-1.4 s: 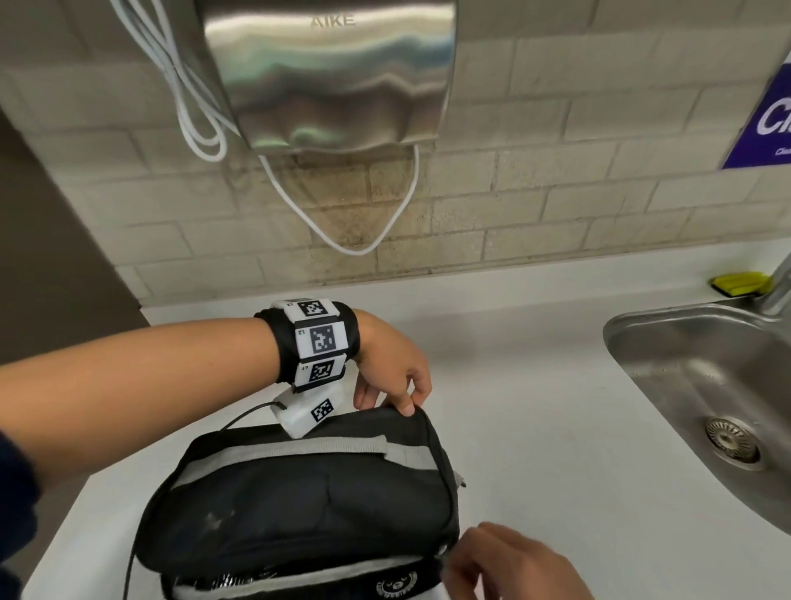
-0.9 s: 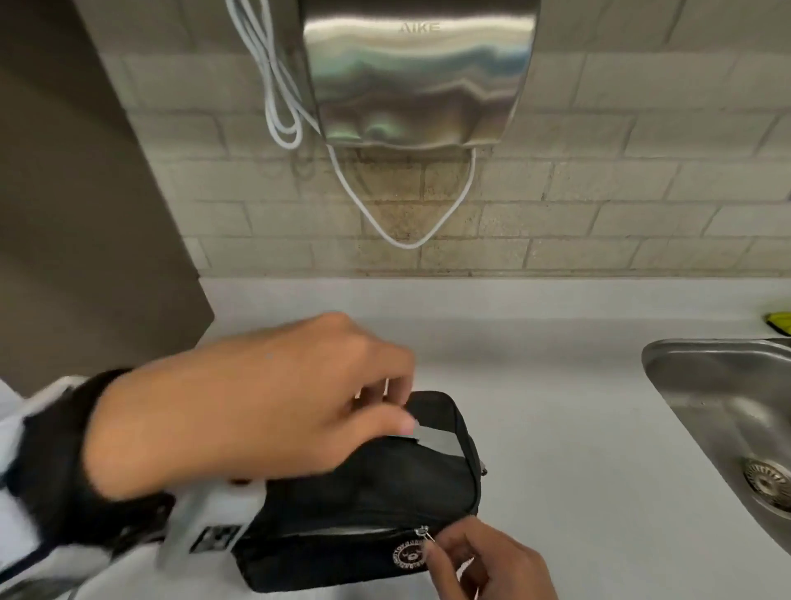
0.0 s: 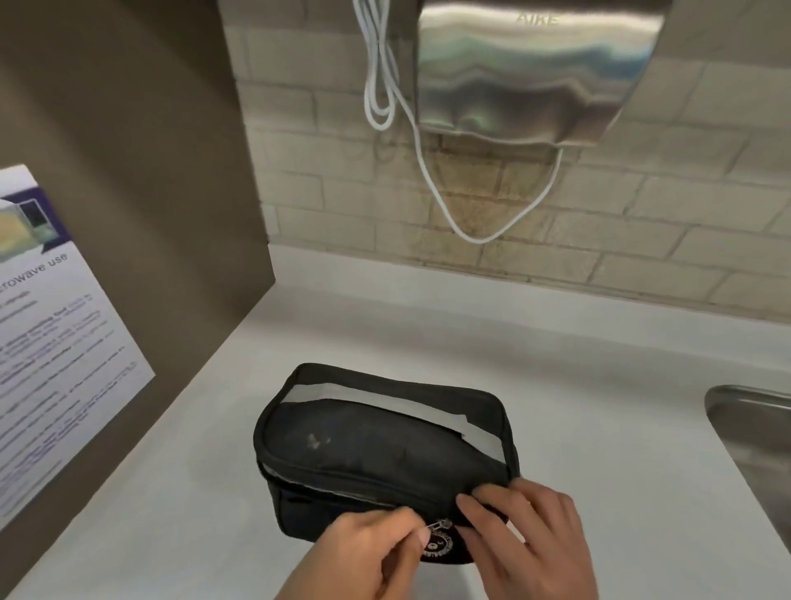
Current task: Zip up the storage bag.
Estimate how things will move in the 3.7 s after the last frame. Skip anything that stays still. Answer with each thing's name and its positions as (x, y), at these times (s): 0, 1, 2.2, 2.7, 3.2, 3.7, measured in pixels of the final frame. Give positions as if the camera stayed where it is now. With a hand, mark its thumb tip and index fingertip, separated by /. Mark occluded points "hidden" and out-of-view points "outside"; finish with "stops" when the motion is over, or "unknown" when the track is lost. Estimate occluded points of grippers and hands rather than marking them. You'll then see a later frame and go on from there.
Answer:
black storage bag with gray handle: (386, 458) (426, 461) (418, 480) (410, 488) (377, 455) (324, 361)
left hand: (427, 542)/(420, 550) (264, 492)/(268, 494) (268, 401)/(276, 410) (256, 514)/(246, 554) (273, 486)/(268, 486) (241, 333)/(236, 353)
right hand: (466, 509)/(457, 501) (308, 502)/(299, 478) (301, 496)/(293, 521) unknown

